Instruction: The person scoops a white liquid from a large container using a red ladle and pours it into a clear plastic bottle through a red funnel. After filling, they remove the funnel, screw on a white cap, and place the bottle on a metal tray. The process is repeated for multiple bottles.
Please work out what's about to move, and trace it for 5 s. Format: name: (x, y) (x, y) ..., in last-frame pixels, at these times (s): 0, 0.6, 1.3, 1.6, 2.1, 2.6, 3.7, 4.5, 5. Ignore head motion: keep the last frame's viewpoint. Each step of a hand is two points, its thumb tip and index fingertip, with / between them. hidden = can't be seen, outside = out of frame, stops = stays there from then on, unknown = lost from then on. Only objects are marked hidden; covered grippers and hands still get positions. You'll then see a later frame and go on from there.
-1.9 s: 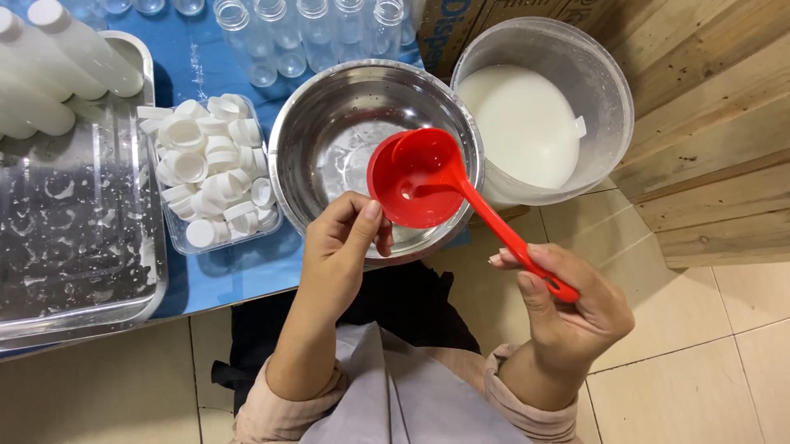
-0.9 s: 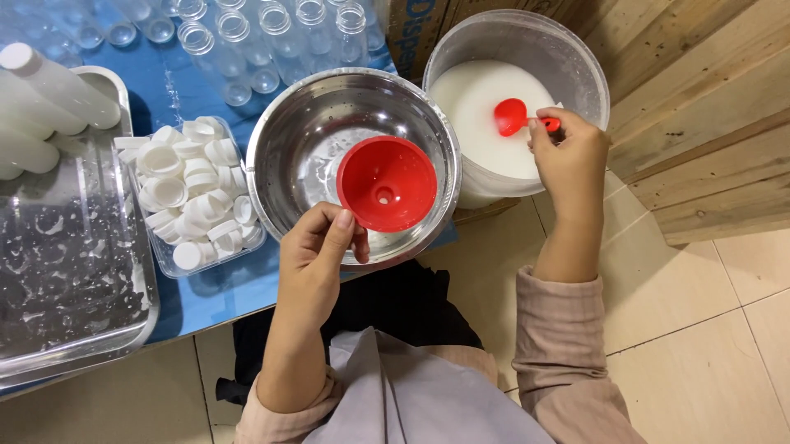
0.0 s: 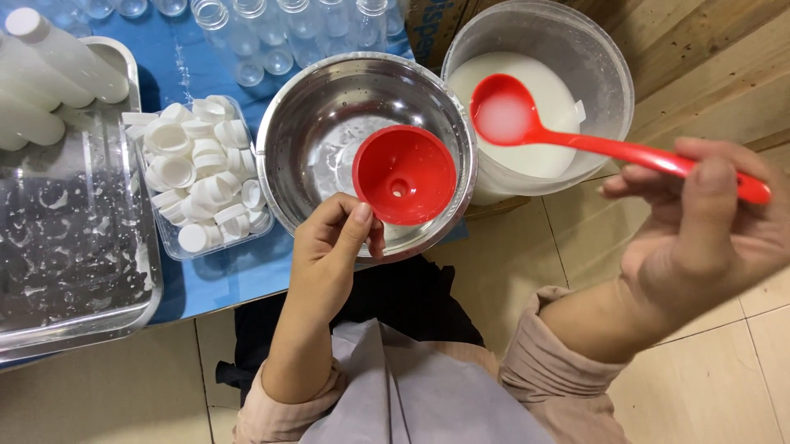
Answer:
red ladle: (586, 143) (474, 199) (461, 197) (575, 130) (539, 125) (559, 129) (458, 207) (551, 128) (537, 124)
right hand: (711, 157)/(686, 151) (540, 257)/(546, 226) (522, 265)/(518, 244) (637, 191)/(637, 173) (558, 126)/(556, 117) (610, 126)/(603, 123) (520, 277)/(523, 249) (573, 134)/(570, 124) (565, 117)/(564, 112)

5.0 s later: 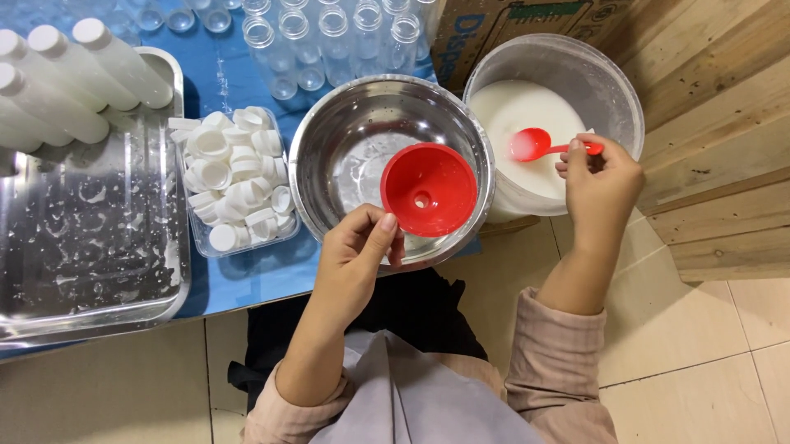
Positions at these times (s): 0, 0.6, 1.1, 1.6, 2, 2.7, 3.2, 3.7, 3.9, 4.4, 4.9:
red ladle: (552, 148) (584, 156) (500, 214) (483, 219) (576, 199) (555, 142) (588, 148) (567, 188) (525, 203) (494, 225) (486, 217)
right hand: (578, 143)/(578, 139) (684, 171)/(663, 169) (580, 270)/(579, 241) (534, 300)/(540, 272) (635, 282)/(633, 262) (579, 133)/(575, 132) (655, 146)/(637, 149) (674, 243)/(661, 215) (608, 264)/(609, 234) (546, 299)/(560, 269) (525, 299)/(544, 274)

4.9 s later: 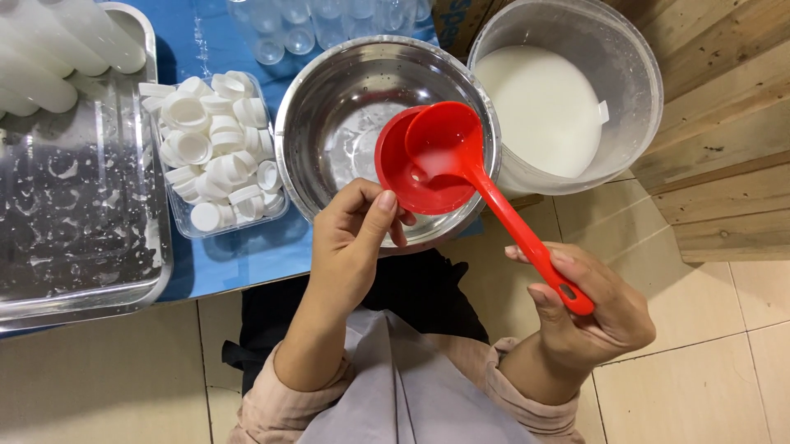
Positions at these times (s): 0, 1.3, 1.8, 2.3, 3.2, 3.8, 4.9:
red ladle: (494, 197) (492, 204) (585, 137) (460, 175) (417, 149) stops
red funnel: (426, 163) (441, 155) (400, 84) (367, 137) (364, 166) stops
white bottle cap: hidden hidden hidden hidden hidden (174, 164) (412, 167)
left hand: (390, 197)/(400, 214) (403, 201)/(410, 218) (369, 144)/(375, 172) (379, 170)/(359, 175) (212, 173)/(181, 143) (169, 165)/(156, 154) (417, 191)/(406, 168)
right hand: (535, 287)/(557, 260) (542, 293)/(552, 282) (645, 236)/(660, 217) (482, 203)/(500, 174) (189, 181)/(162, 150) (188, 197)/(191, 155) (410, 183)/(409, 160)

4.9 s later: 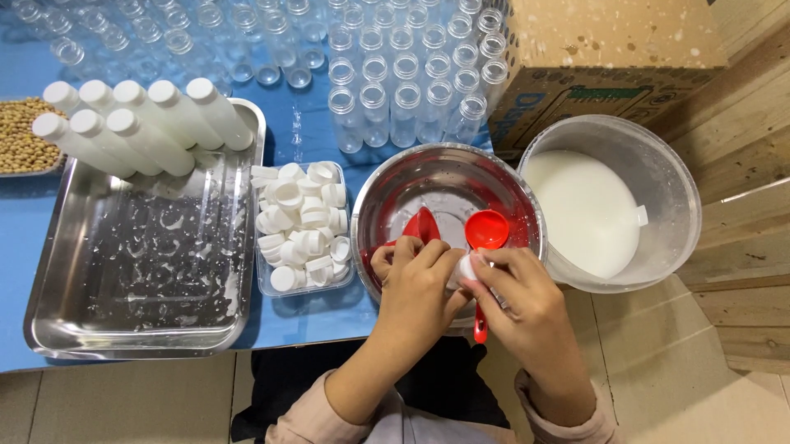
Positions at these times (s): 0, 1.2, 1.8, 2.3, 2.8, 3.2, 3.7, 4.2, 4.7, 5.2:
clear plastic bottle: (458, 274) (473, 289) (468, 289) (476, 360) (427, 323) (206, 240) (197, 144) (205, 146) (198, 136) (202, 139)
white bottle cap: (472, 266) (489, 285) (488, 291) (496, 396) (419, 338) (167, 239) (178, 124) (194, 126) (187, 113) (181, 116)
left hand: (469, 282)/(461, 261) (471, 301)/(479, 254) (477, 291)/(477, 273) (503, 394)/(509, 372) (464, 341)/(454, 316) (258, 250)/(244, 228) (225, 166)/(193, 155) (200, 183)/(207, 184) (213, 175)/(211, 185) (226, 211)/(226, 216)
right hand: (468, 279)/(470, 261) (466, 294)/(478, 267) (467, 284)/(507, 277) (481, 382)/(509, 353) (395, 323)/(440, 310) (160, 267)/(167, 223) (180, 150)/(177, 115) (215, 162)/(230, 148) (212, 158)/(228, 135) (346, 98)/(347, 79)

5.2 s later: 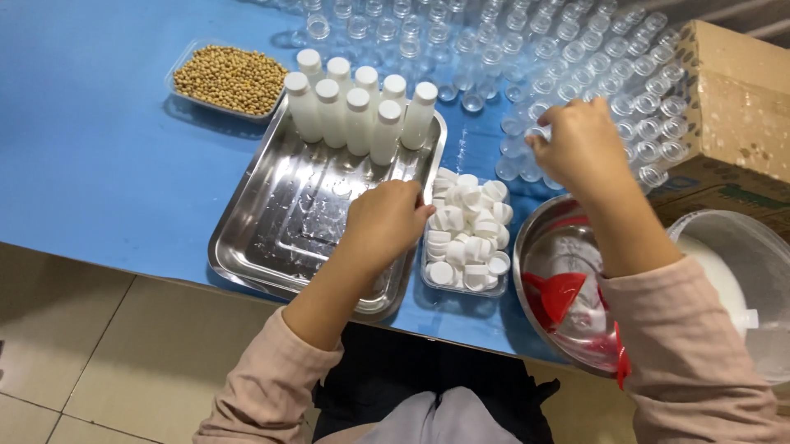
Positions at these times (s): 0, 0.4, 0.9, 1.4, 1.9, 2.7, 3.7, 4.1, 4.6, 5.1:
red ladle: (621, 352) (621, 352) (621, 352) (621, 352) (621, 352) (619, 307) (656, 309) (712, 326) outside (701, 262)
red funnel: (555, 294) (555, 294) (555, 294) (555, 294) (555, 294) (561, 277) (646, 271) (673, 307) (665, 304) (663, 309)
clear plastic bottle: (523, 154) (531, 160) (667, 310) (614, 296) (605, 308) (602, 307) hidden hidden hidden hidden
left hand: (426, 209)/(417, 212) (495, 212)/(481, 196) (702, 333)/(691, 288) (642, 314)/(633, 282) (623, 320)/(625, 294) (565, 302)/(547, 317) (618, 290)/(600, 327) (639, 302)/(629, 341) (639, 297)/(631, 340) (646, 290)/(629, 335)
right hand: (537, 141)/(542, 126) (554, 164)/(561, 160) (737, 341)/(753, 305) (631, 371)/(622, 349) (620, 355)/(626, 346) (620, 344)/(620, 346) (656, 350)/(663, 353) (704, 365)/(711, 366) outside (703, 270)/(701, 269)

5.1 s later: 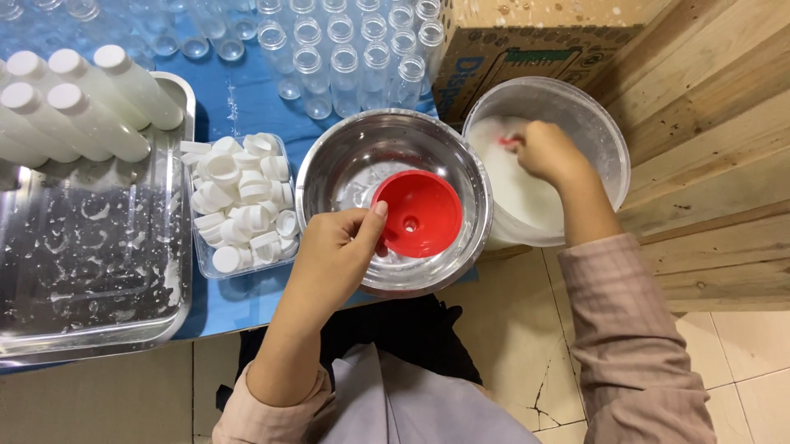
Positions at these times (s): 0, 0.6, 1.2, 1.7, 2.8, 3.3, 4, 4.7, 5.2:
red ladle: (509, 142) (550, 211) (524, 136) (529, 211) (497, 177) (509, 160) (524, 141) (503, 189) (558, 156)
left hand: (380, 204)/(386, 256) (395, 218)/(382, 258) (388, 222)/(385, 260) (391, 228)/(388, 267) (389, 223)/(391, 260) (387, 226)/(390, 262) stops
right hand: (508, 149)/(511, 148) (572, 216)/(567, 212) (546, 137)/(540, 135) (537, 207)/(540, 211) (505, 170)/(505, 172) (571, 175)/(577, 177) (540, 140)/(540, 144) (515, 182)/(516, 191) (575, 161)/(579, 161)

